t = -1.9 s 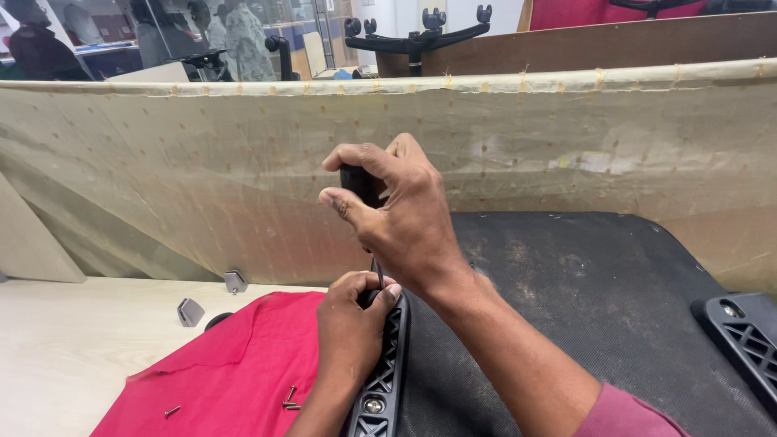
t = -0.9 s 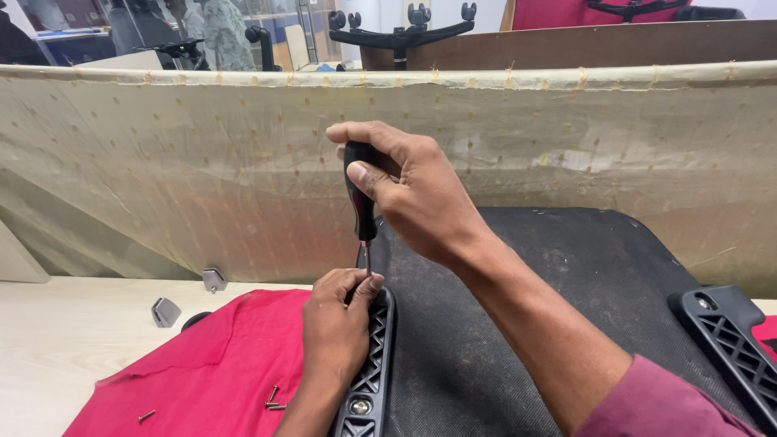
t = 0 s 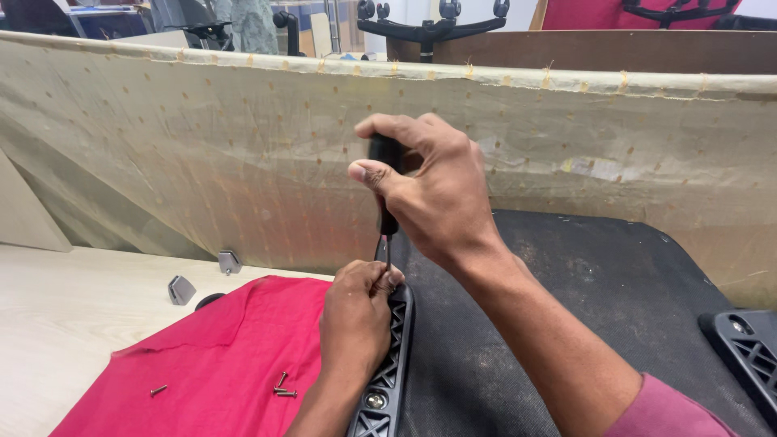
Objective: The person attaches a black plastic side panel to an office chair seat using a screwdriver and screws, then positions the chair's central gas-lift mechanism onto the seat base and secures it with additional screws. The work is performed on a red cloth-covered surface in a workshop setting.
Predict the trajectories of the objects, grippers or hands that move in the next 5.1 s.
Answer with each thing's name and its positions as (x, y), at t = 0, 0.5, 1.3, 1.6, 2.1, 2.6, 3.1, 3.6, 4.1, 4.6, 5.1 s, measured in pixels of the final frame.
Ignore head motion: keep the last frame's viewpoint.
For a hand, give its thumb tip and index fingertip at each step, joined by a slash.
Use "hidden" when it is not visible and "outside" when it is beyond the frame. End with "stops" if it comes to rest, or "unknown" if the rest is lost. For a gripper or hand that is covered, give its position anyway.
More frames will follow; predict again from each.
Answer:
black-handled screwdriver: (387, 206) (379, 210) (383, 212) (383, 204) (393, 202) (393, 202) (390, 197) (376, 200) (384, 204) (390, 206) (371, 206)
left hand: (389, 270)/(393, 276) (396, 274)/(391, 280) (384, 276)/(392, 274) (385, 271)/(392, 274) (388, 270)/(391, 269) (386, 269)/(389, 268) (392, 265)/(379, 245) (381, 265)/(381, 258) (383, 267)/(381, 261) (385, 270)/(384, 266) (382, 269)/(382, 268)
right hand: (348, 164)/(355, 130) (356, 182)/(348, 127) (348, 178)/(353, 142) (364, 165)/(344, 112) (362, 173)/(380, 137) (376, 170)/(373, 133) (367, 165)/(364, 124) (342, 175)/(351, 141) (380, 161)/(373, 127) (364, 165)/(365, 132) (354, 171)/(333, 127)

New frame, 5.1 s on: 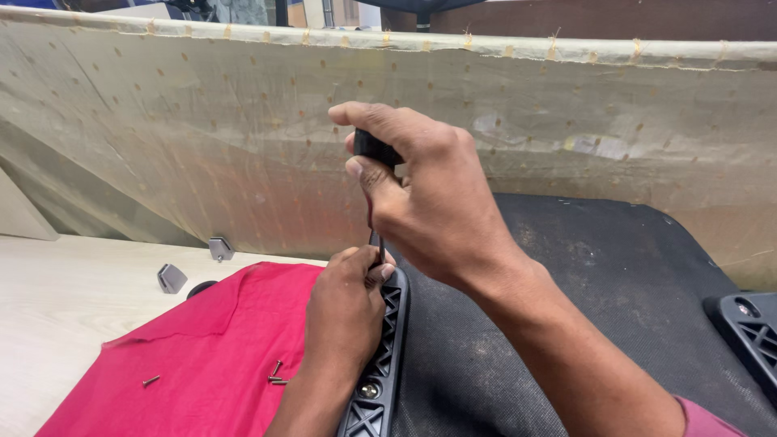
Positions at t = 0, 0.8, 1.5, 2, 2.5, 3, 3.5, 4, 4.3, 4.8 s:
black-handled screwdriver: (375, 200) (376, 194) (391, 197) (508, 236) (465, 269) (435, 283) (421, 300) (426, 322) (421, 340) (391, 354)
left hand: (384, 264)/(384, 263) (381, 262)/(380, 259) (403, 276)/(386, 259) (414, 293)/(373, 231) (399, 306)/(373, 255) (394, 332)/(356, 253) (393, 331)/(362, 273) (385, 325)/(332, 276) (360, 341)/(338, 322) (325, 350)/(387, 359)
right hand: (356, 161)/(333, 112) (366, 163)/(341, 114) (361, 173)/(361, 108) (510, 251)/(544, 239) (462, 289)/(478, 265) (429, 338)/(449, 273) (417, 360)/(416, 313) (416, 370)/(430, 318) (392, 398)/(429, 315) outside/(434, 370)

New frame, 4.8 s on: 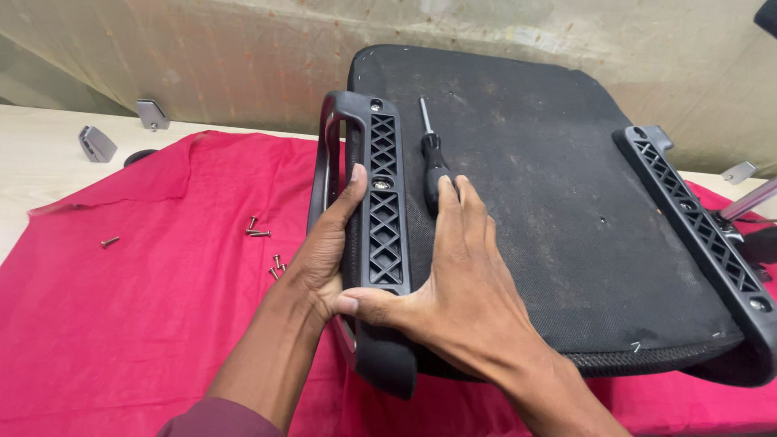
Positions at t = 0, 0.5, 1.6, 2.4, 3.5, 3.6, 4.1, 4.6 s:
black-handled screwdriver: (433, 160) (432, 153) (436, 182) (609, 181) (700, 186) (701, 190) (716, 191) (703, 201)
left hand: (361, 166)/(409, 183) (371, 169)/(407, 184) (425, 195)/(358, 144) (518, 231)/(451, 152) (686, 190)/(636, 148) (682, 194)/(633, 147) (662, 190)/(623, 151) outside
right hand: (346, 311)/(461, 181) (344, 305)/(451, 183) (430, 211)/(461, 171) (591, 197)/(629, 180) (705, 185)/(726, 166) (712, 195)/(724, 178) (723, 195)/(727, 188) outside

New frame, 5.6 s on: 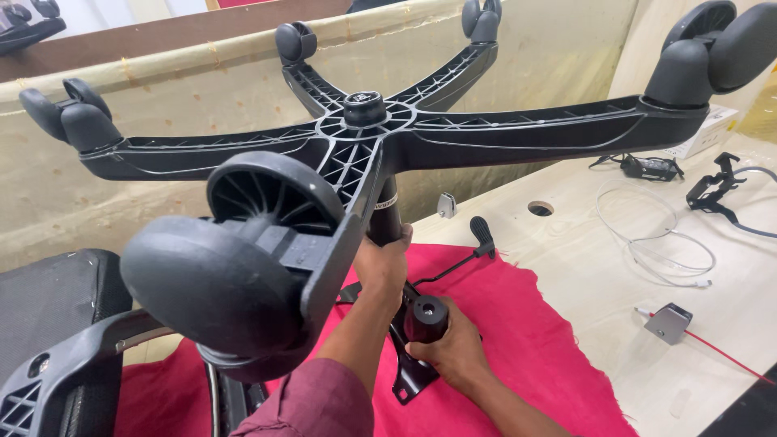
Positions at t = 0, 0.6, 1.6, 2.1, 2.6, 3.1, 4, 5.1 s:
wheeled chair base with gas lift and mounting plate: (384, 218) (328, 167) outside outside outside outside (22, 219) (16, 241)
left hand: (409, 227)/(381, 222) (327, 189)/(315, 208) outside outside outside outside outside outside
right hand: (409, 350)/(423, 313) (302, 362)/(332, 308) outside outside outside outside outside outside

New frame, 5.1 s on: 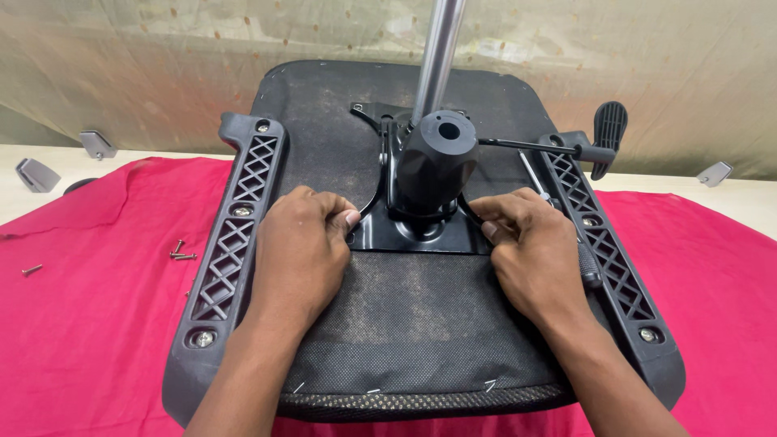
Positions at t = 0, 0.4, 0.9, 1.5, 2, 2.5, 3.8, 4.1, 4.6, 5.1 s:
wheeled chair base with gas lift and mounting plate: (439, 51) (439, 52) (437, 56) (436, 61) (434, 66) (435, 68) (434, 80) (434, 80) (432, 90) (440, 88)
right hand: (488, 225)/(471, 205) (490, 225)/(475, 201) (494, 226)/(481, 206) (501, 231)/(496, 219) (506, 227)/(498, 216) (507, 227)/(498, 220) (506, 231)/(497, 216) (506, 229)/(499, 217) (512, 225)/(499, 210) (515, 231)/(503, 215)

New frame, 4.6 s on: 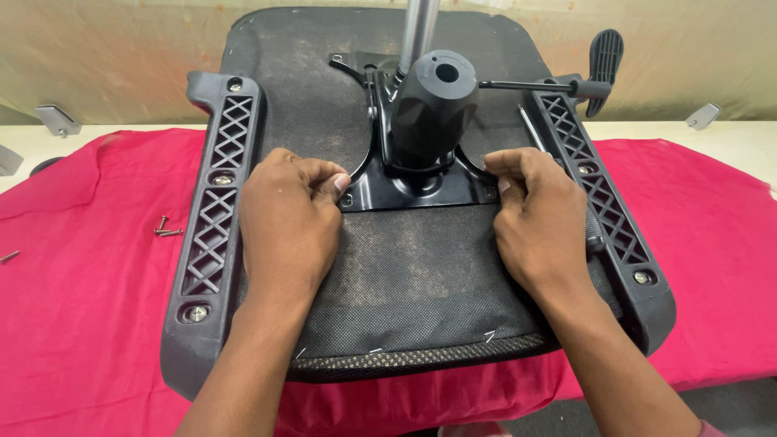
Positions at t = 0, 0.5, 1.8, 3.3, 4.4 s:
wheeled chair base with gas lift and mounting plate: (419, 32) (428, 28) (277, 100) stops
bunch of metal screws: hidden hidden (75, 291) (105, 269) (41, 260)
bunch of metal screws: (166, 228) (166, 228) (166, 228) (146, 228) (160, 251)
left hand: (341, 178)/(341, 175) (343, 176)/(339, 177) (246, 194)/(255, 163) (142, 260)/(145, 265) (87, 246)/(90, 253)
right hand: (507, 177)/(493, 162) (510, 183)/(498, 167) (253, 189)/(234, 175) (155, 237)/(167, 227) (137, 223)/(140, 223)

